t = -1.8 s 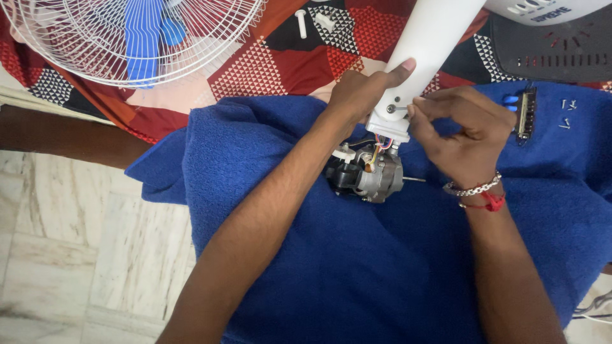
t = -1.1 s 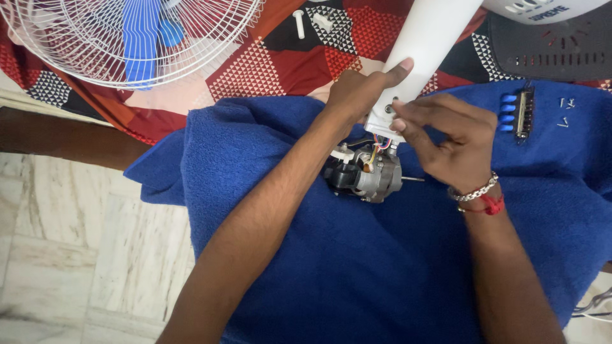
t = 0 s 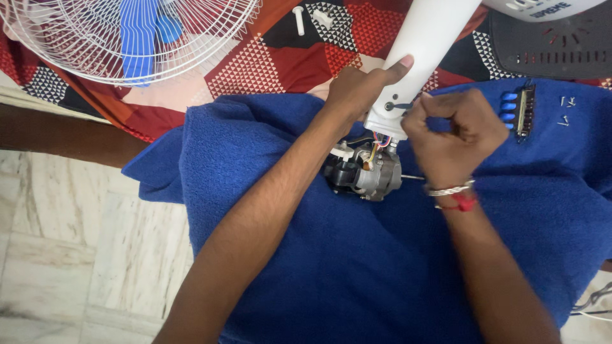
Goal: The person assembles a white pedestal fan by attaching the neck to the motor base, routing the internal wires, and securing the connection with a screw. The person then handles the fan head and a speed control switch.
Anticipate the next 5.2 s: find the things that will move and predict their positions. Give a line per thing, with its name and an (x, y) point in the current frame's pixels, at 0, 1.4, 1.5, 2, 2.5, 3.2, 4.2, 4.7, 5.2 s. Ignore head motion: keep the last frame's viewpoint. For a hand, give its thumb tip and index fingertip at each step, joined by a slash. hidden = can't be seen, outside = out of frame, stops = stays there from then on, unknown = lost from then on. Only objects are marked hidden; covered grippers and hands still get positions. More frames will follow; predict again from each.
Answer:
small blue screwdriver: (409, 106) (373, 141) (376, 139) (389, 123) (403, 106) (400, 105) (405, 104) stops
right hand: (419, 95)/(430, 106) (419, 114)/(408, 96) (424, 116)/(412, 102) (385, 154)/(362, 138) (420, 101)/(422, 87) (418, 102)/(409, 105) (401, 101)/(398, 87) (417, 102)/(417, 82) (411, 106)/(419, 101)

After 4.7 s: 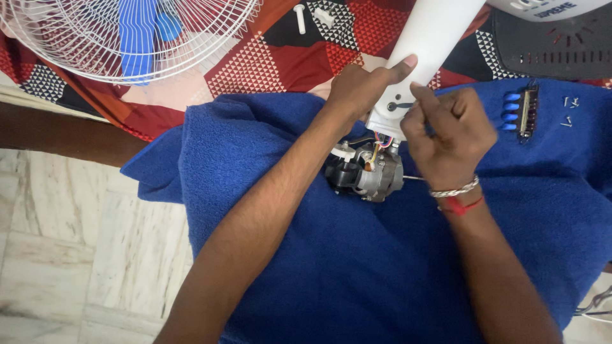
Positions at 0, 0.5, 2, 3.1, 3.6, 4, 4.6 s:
right hand: (417, 103)/(417, 83) (411, 107)/(419, 103) (404, 95)/(416, 101) (398, 116)/(406, 115) (395, 113)/(414, 119) (401, 98)/(415, 106) (411, 92)/(423, 100)

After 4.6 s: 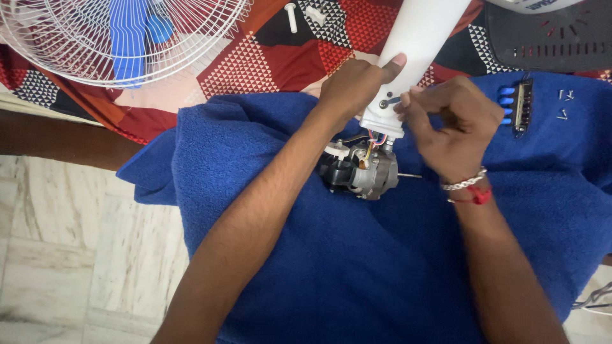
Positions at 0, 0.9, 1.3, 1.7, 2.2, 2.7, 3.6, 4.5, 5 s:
white fan stand with attached motor: (418, 37) (417, 37) (418, 37) (421, 36) (417, 37) (418, 36) (433, 17) stops
left hand: (402, 59)/(387, 88) (400, 59)/(387, 93) (403, 59)/(387, 94) (405, 57)/(387, 95) (401, 58)/(391, 86) (395, 63)/(395, 78) (400, 61)/(394, 86) stops
right hand: (405, 91)/(418, 99) (406, 96)/(428, 109) (392, 109)/(404, 109) (391, 103)/(404, 101) (400, 102)/(416, 103) (395, 102)/(407, 105) (414, 93)/(427, 103) (406, 95)/(415, 100) (400, 97)/(410, 98)

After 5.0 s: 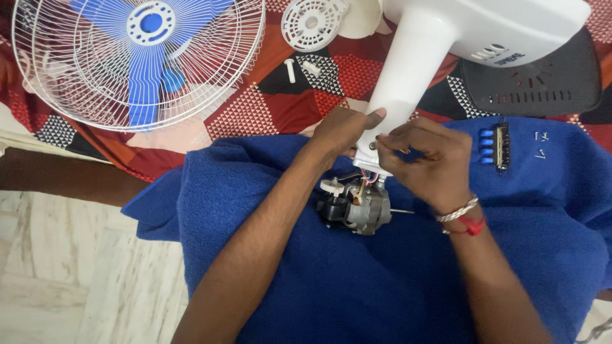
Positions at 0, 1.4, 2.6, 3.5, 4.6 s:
white fan stand with attached motor: (405, 77) (410, 74) (415, 68) stops
left hand: (384, 112)/(379, 133) (388, 109)/(386, 122) (392, 105)/(389, 122) (389, 104)/(389, 115) (387, 105)/(384, 126)
right hand: (381, 143)/(390, 144) (387, 155)/(393, 151) (398, 150)/(387, 134) (398, 159)/(403, 149) (397, 153)/(405, 144)

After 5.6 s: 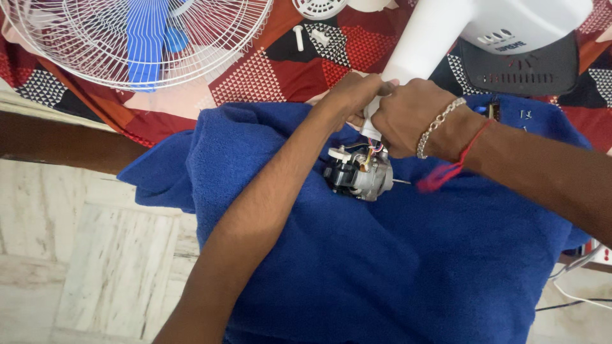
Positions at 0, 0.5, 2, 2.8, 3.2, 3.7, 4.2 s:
white plastic tightening knob: (319, 37) (319, 37) (319, 37) (319, 37) (316, 34) (353, 24) (401, 96)
white fan stand with attached motor: (420, 45) (419, 44) (423, 44) (429, 16) (421, 25) (421, 25) (412, 43)
left hand: (393, 86)/(388, 100) (391, 82)/(386, 97) (386, 116)/(373, 105) (379, 127)/(378, 107) (333, 88)/(318, 77) (334, 61)/(330, 50) (371, 92)/(367, 104)
right hand: (393, 140)/(401, 126) (376, 115)/(391, 120) (488, 120)/(497, 125) (373, 50)/(377, 49) (320, 43)/(323, 24) (361, 33)/(353, 15) (389, 107)/(395, 93)

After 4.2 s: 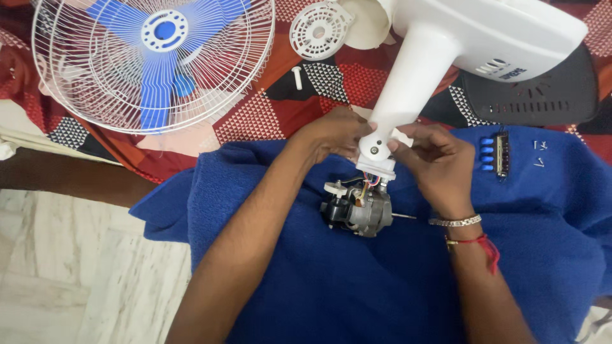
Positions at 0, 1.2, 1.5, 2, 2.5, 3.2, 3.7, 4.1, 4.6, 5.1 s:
white plastic tightening knob: (402, 138) (384, 141) (385, 142) (388, 141) (384, 142) (385, 141) (383, 143) stops
right hand: (390, 147)/(397, 133) (385, 154)/(378, 137) (381, 150)/(389, 134) (380, 155)/(393, 134) (381, 137)/(396, 155) (372, 146)/(391, 154) (376, 144)/(392, 146) (384, 161)/(386, 136) (373, 143)/(394, 146) (376, 151)/(391, 145)

